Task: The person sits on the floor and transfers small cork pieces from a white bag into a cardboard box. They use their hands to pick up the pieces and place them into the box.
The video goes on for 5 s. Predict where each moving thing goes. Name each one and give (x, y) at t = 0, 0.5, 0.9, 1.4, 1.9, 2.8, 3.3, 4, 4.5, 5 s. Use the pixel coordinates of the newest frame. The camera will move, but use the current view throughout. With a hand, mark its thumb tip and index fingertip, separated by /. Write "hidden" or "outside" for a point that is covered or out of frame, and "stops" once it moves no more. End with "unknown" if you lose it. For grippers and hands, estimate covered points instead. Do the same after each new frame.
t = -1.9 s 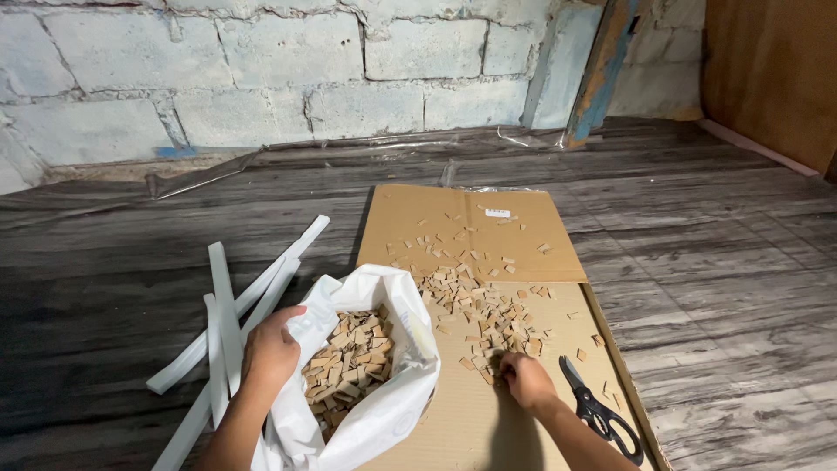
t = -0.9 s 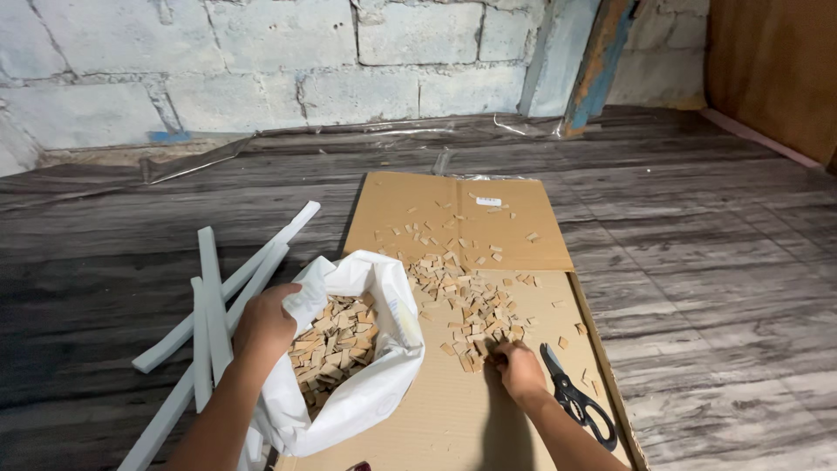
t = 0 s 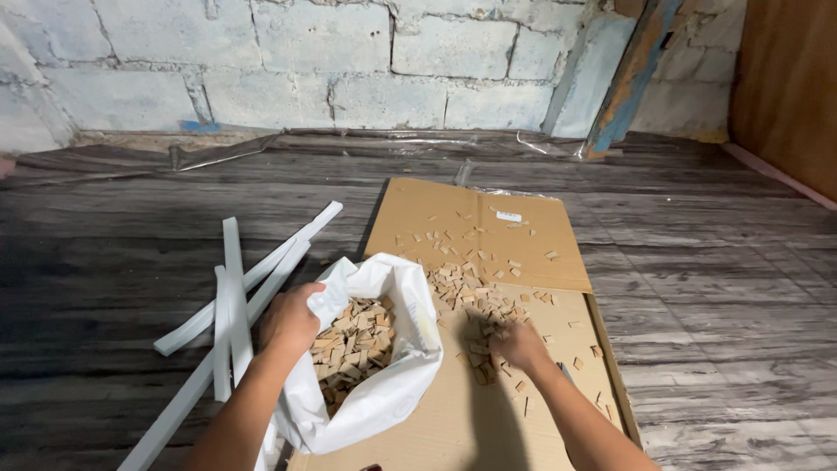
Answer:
left hand: (303, 312)/(318, 284) (316, 314)/(327, 284) (317, 316)/(326, 285) (318, 313)/(328, 285) (316, 317)/(328, 288) (311, 329)/(323, 295) stops
right hand: (490, 338)/(497, 333) (507, 385)/(511, 378) (462, 319)/(467, 310) (488, 367)/(490, 369) (488, 367)/(490, 362) (500, 366)/(506, 358) (468, 314)/(472, 320) (487, 398)/(491, 387) (455, 310)/(450, 301) (515, 386)/(511, 377)

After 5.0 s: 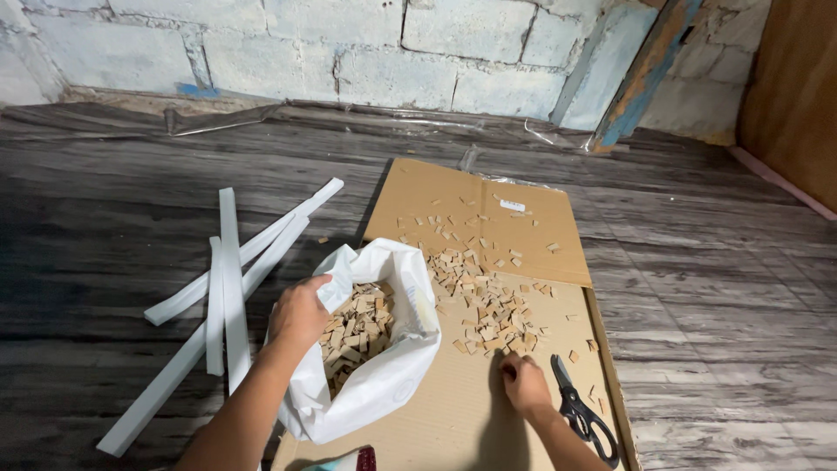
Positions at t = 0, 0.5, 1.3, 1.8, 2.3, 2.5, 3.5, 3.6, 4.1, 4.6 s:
left hand: (314, 304)/(328, 274) (313, 311)/(327, 278) (309, 305)/(323, 274) (313, 309)/(325, 276) (305, 306)/(320, 273) (308, 305)/(321, 274) (300, 306)/(317, 275) (300, 309)/(316, 276) (305, 311)/(317, 276) (295, 308)/(312, 275)
right hand: (509, 375)/(505, 366) (441, 269)/(436, 266) (486, 374)/(491, 362) (482, 281)/(484, 298) (488, 373)/(503, 359) (484, 387)/(490, 370) (467, 373)/(453, 339) (469, 364)/(452, 340) (477, 289)/(480, 290) (494, 321)/(500, 316)

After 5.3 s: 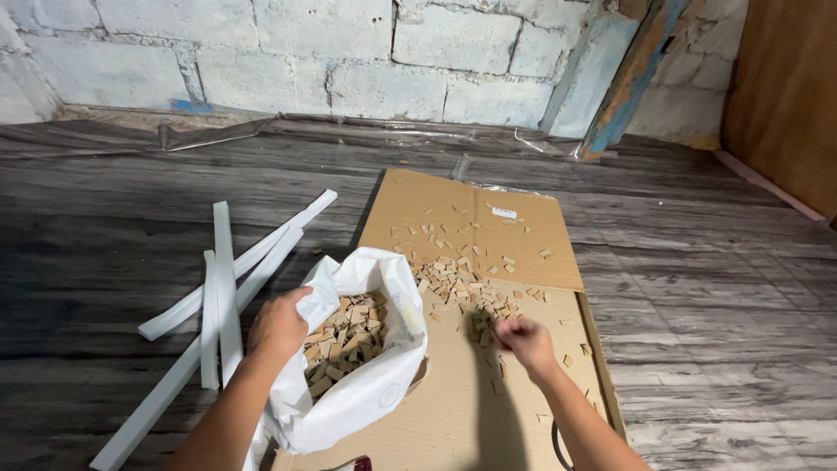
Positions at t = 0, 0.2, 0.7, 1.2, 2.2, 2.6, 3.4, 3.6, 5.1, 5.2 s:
left hand: (291, 319)/(308, 285) (296, 316)/(311, 284) (294, 317)/(310, 286) (304, 298)/(317, 270) (304, 298)/(316, 269) (309, 294)/(320, 267) (305, 305)/(316, 274) (307, 305)/(318, 275) stops
right hand: (499, 323)/(496, 329) (457, 280)/(448, 278) (499, 383)/(497, 377) (435, 276)/(430, 271) (496, 346)/(497, 339) (435, 270)/(431, 264) (488, 373)/(485, 368) (462, 297)/(461, 292) (468, 309)/(471, 310) (460, 303)/(459, 298)

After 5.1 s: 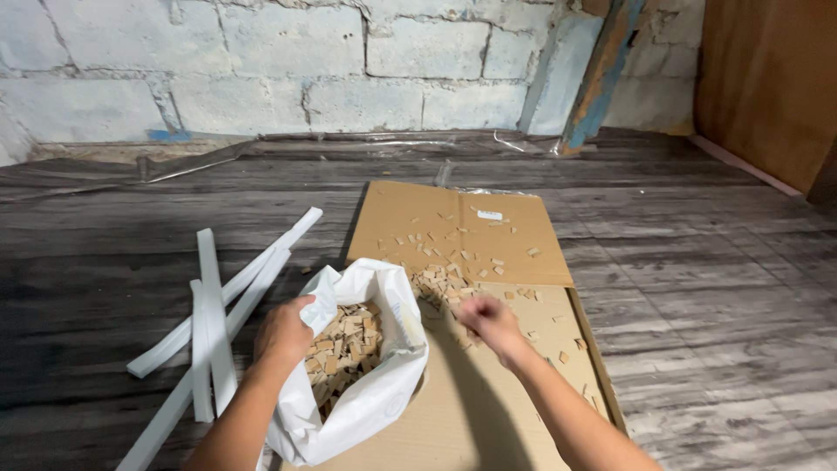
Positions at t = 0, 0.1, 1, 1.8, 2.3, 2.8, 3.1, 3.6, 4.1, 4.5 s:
left hand: (299, 325)/(310, 295) (300, 326)/(311, 295) (293, 324)/(308, 295) (309, 318)/(319, 289) (300, 310)/(314, 285) (291, 318)/(307, 290) (293, 314)/(309, 288) (302, 317)/(315, 290) (290, 310)/(303, 286) (282, 313)/(296, 289)
right hand: (459, 314)/(463, 315) (450, 309)/(449, 304) (575, 380)/(575, 378) (548, 424)/(549, 405) (563, 355)/(569, 355) (557, 357)/(560, 343) (568, 368)/(566, 349) (517, 322)/(515, 321) (499, 343)/(520, 317) (606, 381)/(622, 350)

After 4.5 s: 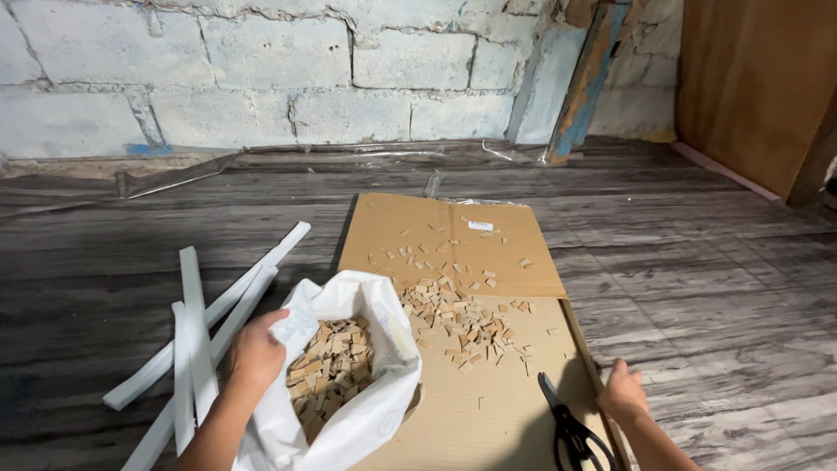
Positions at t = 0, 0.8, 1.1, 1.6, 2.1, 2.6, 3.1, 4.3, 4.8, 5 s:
white plastic bag of chips: (335, 373) (332, 354) (336, 353) (336, 352) (345, 358) (348, 357) (354, 363) stops
flattened cardboard box: (455, 326) (460, 341) (481, 351) (486, 357) stops
left hand: (270, 337)/(284, 311) (263, 325)/(278, 294) (264, 315)/(279, 289) (268, 314)/(285, 287) (289, 312)/(302, 292) (296, 315)/(311, 293) (305, 330)/(320, 298) stops
right hand: (603, 396)/(618, 363) (588, 382)/(595, 379) (614, 428)/(611, 431) (534, 433)/(549, 430) (491, 348)/(500, 354) (511, 388)/(505, 370) (455, 311)/(453, 306) (483, 374)/(498, 372) (480, 322)/(488, 341) (440, 297)/(434, 294)

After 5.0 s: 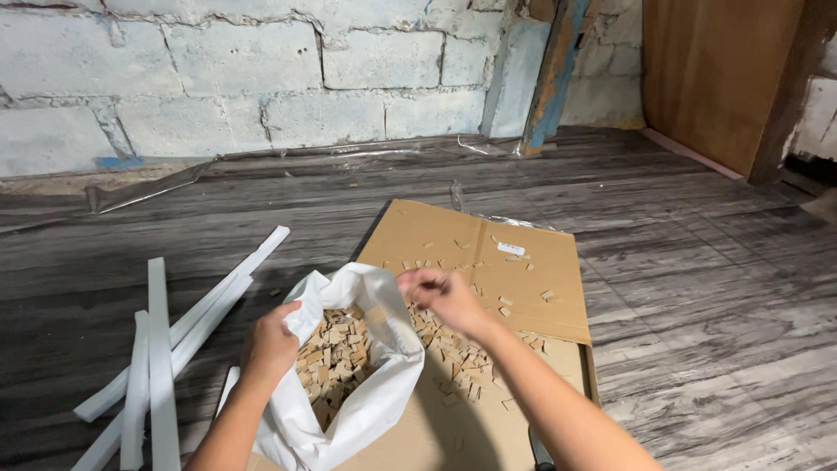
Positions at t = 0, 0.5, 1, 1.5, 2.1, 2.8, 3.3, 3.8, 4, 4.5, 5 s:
left hand: (284, 328)/(297, 302) (278, 328)/(288, 307) (284, 330)/(295, 308) (282, 330)/(292, 306) (287, 327)/(299, 305) (287, 333)/(298, 308) (281, 334)/(292, 309) (286, 333)/(297, 306) (290, 332)/(299, 304) (279, 319)/(284, 290) (284, 312)/(286, 286)
right hand: (418, 290)/(413, 287) (475, 380)/(464, 370) (424, 293)/(418, 287) (489, 361)/(488, 337) (429, 297)/(425, 287) (503, 387)/(503, 391) (464, 358)/(471, 361) (473, 339)/(478, 339) (411, 305)/(410, 299) (467, 391)/(465, 382) (391, 281)/(384, 270)

